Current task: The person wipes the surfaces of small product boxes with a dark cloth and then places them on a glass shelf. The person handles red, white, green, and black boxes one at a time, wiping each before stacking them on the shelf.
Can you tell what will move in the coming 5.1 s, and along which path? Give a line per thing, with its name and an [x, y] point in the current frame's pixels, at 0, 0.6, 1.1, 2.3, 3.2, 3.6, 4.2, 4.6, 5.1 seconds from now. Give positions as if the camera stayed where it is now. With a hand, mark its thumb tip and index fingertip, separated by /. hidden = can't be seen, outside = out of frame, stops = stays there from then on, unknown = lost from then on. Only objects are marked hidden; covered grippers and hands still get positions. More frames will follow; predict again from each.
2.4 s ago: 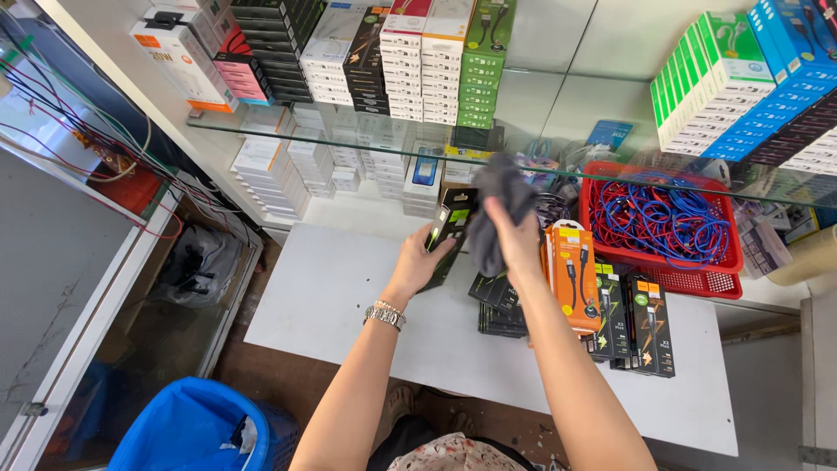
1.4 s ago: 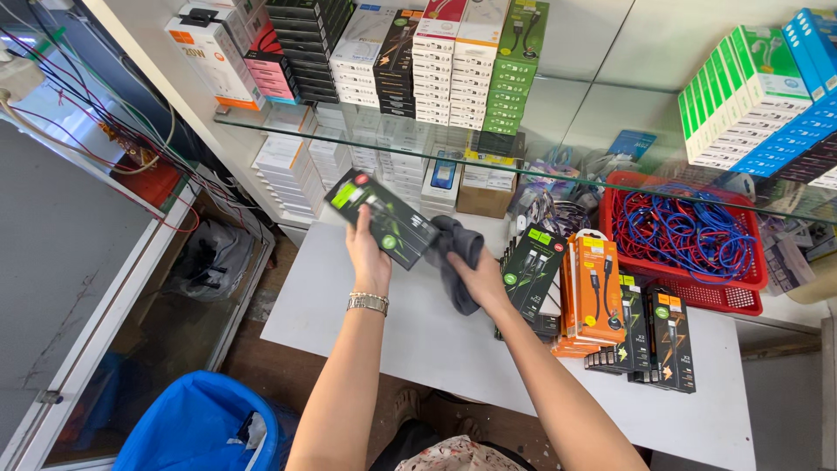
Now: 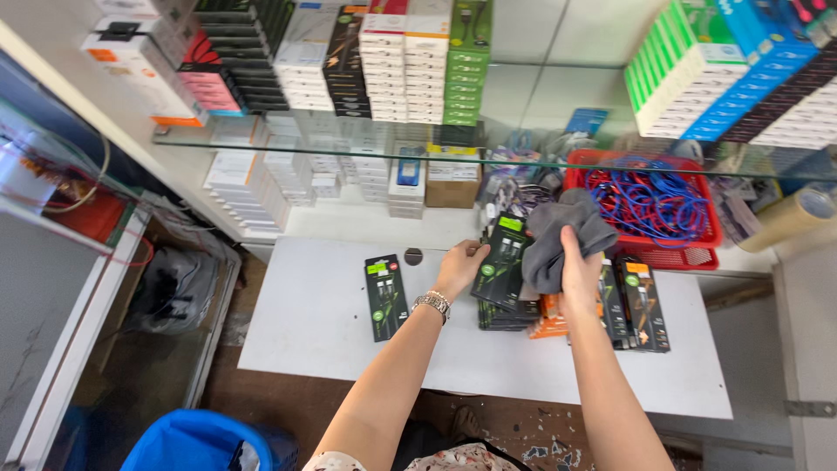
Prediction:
dark gray cloth: [562, 238] [466, 238] [435, 230] [458, 247] [467, 251] [568, 243] [557, 238] [497, 215] [476, 221]
black and green cable box: [502, 262] [468, 245] [415, 272] [380, 245] [384, 288] [392, 298] stops
white cable box: hidden [514, 258] [514, 258] [514, 258] [514, 258] [514, 258] [499, 253] [470, 247] [449, 245]
left hand: [486, 249]/[478, 247] [436, 227]/[450, 222] [418, 265]/[415, 243] [357, 239]/[358, 226] [378, 279]/[358, 268] [495, 257]/[481, 251] [492, 267]/[483, 240] [464, 274]/[459, 241] [450, 257]/[439, 223]
right hand: [566, 229]/[575, 217] [459, 275]/[468, 239] [422, 232]/[445, 202] [446, 253]/[459, 233] [455, 254]/[466, 244] [559, 241]/[578, 230] [557, 234]/[559, 223] [488, 219]/[495, 204] [479, 221]/[476, 210]

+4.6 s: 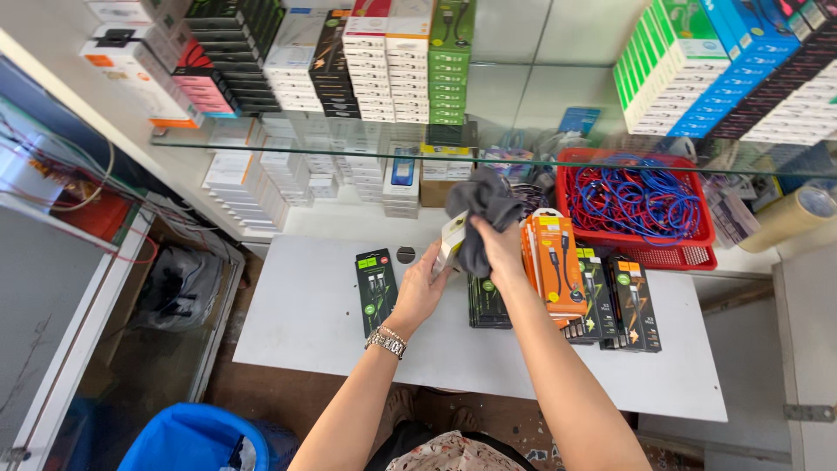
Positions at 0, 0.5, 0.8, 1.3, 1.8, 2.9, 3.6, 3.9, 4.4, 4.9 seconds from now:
dark gray cloth: [481, 213] [461, 219] [439, 245] [461, 235] [422, 279] [560, 271] [432, 243] [461, 230] [420, 217] [422, 238]
white cable box: [451, 243] [430, 241] [388, 226] [384, 248] [376, 285] stops
black and green cable box: [488, 290] [488, 290] [488, 290] [488, 290] [488, 290] [504, 271] [416, 248] [390, 249] [384, 251] [365, 242]
left hand: [447, 270]/[442, 238] [432, 253]/[423, 219] [390, 230]/[380, 213] [379, 251]/[366, 235] [363, 288]/[356, 280] [495, 282]/[474, 270] [412, 232]/[420, 225] [396, 241]/[392, 227] [398, 257]/[389, 236] [368, 235]/[369, 222]
right hand: [471, 217]/[480, 202] [462, 218]/[462, 208] [436, 243]/[455, 217] [457, 227]/[459, 221] [432, 267]/[422, 271] [572, 266]/[569, 259] [432, 279]/[436, 246] [447, 228]/[458, 213] [408, 223]/[419, 205] [411, 240]/[423, 221]

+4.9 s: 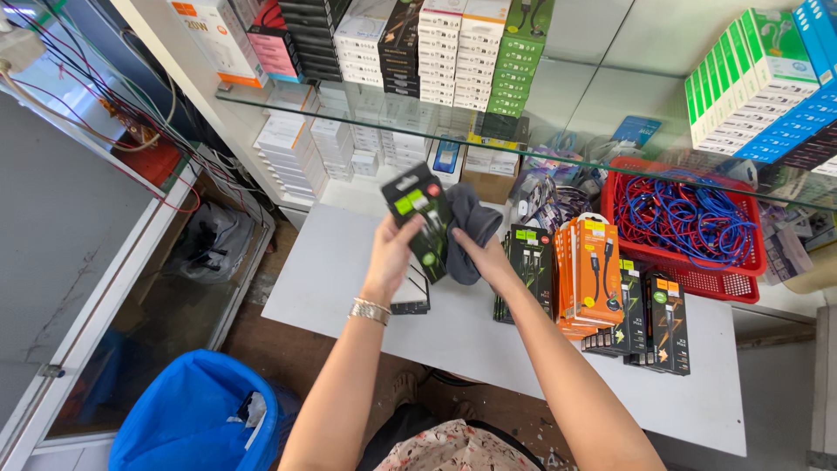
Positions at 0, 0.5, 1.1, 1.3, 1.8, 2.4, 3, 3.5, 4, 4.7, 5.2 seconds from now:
dark gray cloth: [468, 229] [473, 247] [489, 246] [547, 249] [594, 265] [536, 230] [475, 210] [494, 216] [475, 228] [467, 249] [484, 250]
black and green cable box: [422, 222] [405, 263] [415, 266] [415, 266] [415, 266] [415, 266] [415, 266] [415, 266] [415, 266] hidden hidden
black and green cable box: [528, 270] [528, 270] [528, 270] [528, 270] [535, 268] [471, 243] [443, 238] [455, 222] [412, 219] [408, 261] [419, 271]
left hand: [419, 217]/[421, 204] [399, 245]/[384, 234] [429, 242]/[407, 224] [508, 263]/[493, 248] [521, 278]/[508, 260] [467, 235]/[468, 229] [450, 249]/[445, 222] [455, 219]/[455, 205] [397, 207]/[396, 199] [407, 249]/[387, 232] [435, 237]/[422, 222]
right hand: [459, 229]/[471, 212] [464, 247]/[478, 240] [483, 246]/[495, 238] [537, 245]/[551, 236] [588, 258]/[595, 250] [516, 227]/[529, 213] [460, 214]/[476, 191] [485, 214]/[492, 197] [470, 234]/[487, 211] [463, 244]/[476, 237] [482, 245]/[493, 243]

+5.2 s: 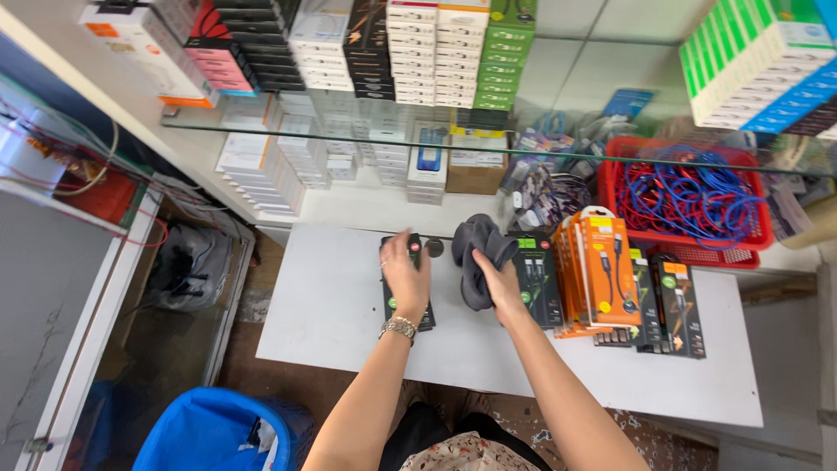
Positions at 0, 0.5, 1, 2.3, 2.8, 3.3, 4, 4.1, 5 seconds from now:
dark gray cloth: [480, 256] [599, 266] [587, 251] [518, 222] [513, 246] [492, 239] [455, 259] [466, 258] [611, 262]
black and green cable box: [535, 279] [541, 281] [540, 277] [490, 262] [450, 241] [410, 266] [414, 276] stops
left hand: [426, 250]/[409, 235] [539, 291]/[502, 275] [531, 286]/[518, 251] [488, 277]/[480, 255] [444, 234]/[437, 220] [404, 255]/[384, 241] [409, 261]/[381, 243] [410, 255]/[379, 235] [536, 286]/[510, 275]
right hand: [478, 253]/[488, 246] [599, 262]/[596, 255] [585, 247]/[582, 229] [515, 235]/[530, 210] [500, 257]/[512, 233] [494, 237]/[488, 226] [453, 257]/[457, 248] [462, 253]/[469, 242] [613, 264]/[603, 255]

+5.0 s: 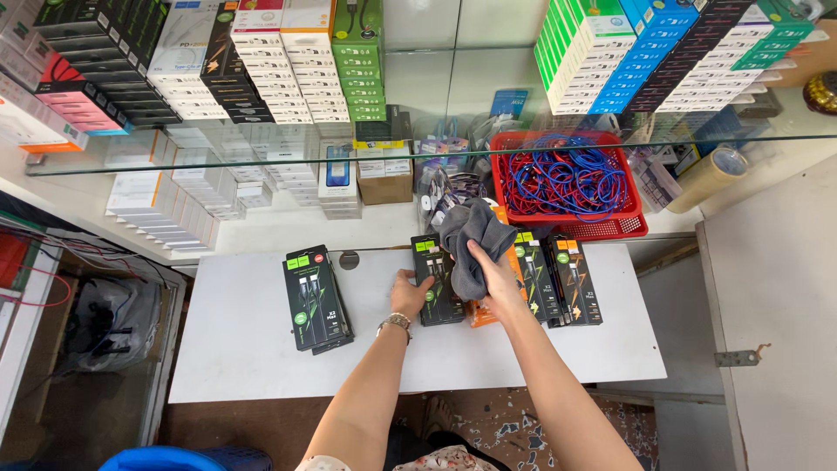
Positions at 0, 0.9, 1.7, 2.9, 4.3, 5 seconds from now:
dark gray cloth: [475, 243] [363, 233] [331, 251] [386, 242] [397, 233] [408, 213]
black and green cable box: [438, 279] [336, 266] [279, 237] [285, 289] [289, 300] [289, 300]
black and green cable box: hidden [413, 290] [413, 290] [413, 290] [359, 256] [362, 250]
left hand: [434, 280]/[411, 274] [346, 273]/[335, 244] [297, 243]/[285, 222] [325, 261]/[308, 235] [350, 246]/[351, 230] [355, 255]/[344, 235]
right hand: [473, 245]/[471, 239] [373, 245]/[382, 212] [336, 267]/[353, 228] [394, 227]/[406, 215] [387, 239]/[394, 217] [403, 197]/[402, 191]

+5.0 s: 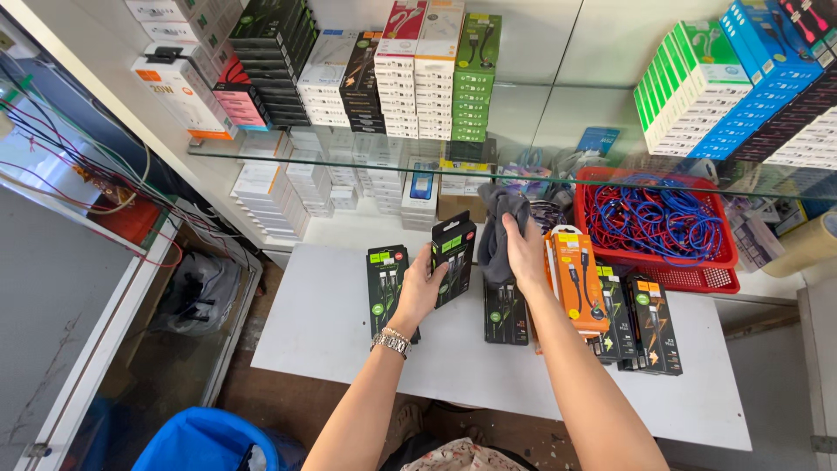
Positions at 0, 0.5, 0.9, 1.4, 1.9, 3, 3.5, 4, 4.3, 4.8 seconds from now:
dark gray cloth: [501, 232] [483, 258] [422, 276] [489, 243] [531, 256] [484, 222] [490, 225] [465, 250] [437, 251] [462, 249]
black and green cable box: [452, 259] [396, 238] [384, 281] [383, 291] [383, 291] [383, 291] [383, 291] [383, 291] hidden hidden
black and green cable box: [505, 306] [505, 306] [505, 306] [505, 306] [505, 301] [437, 253] [456, 260] [394, 252] [386, 279] [389, 286]
left hand: [446, 262]/[438, 242] [383, 232]/[377, 217] [372, 266]/[357, 261] [432, 258]/[426, 245] [501, 314]/[474, 310] [437, 260]/[425, 238] [453, 274]/[445, 250] [381, 239]/[373, 228] [376, 262]/[367, 249] [402, 257]/[388, 234]
right hand: [500, 216]/[497, 211] [478, 246]/[485, 243] [417, 256]/[419, 255] [479, 242]/[489, 238] [527, 249]/[534, 238] [479, 219]/[484, 204] [482, 213]/[494, 201] [463, 241]/[475, 230] [433, 237]/[440, 227] [458, 234]/[466, 228]

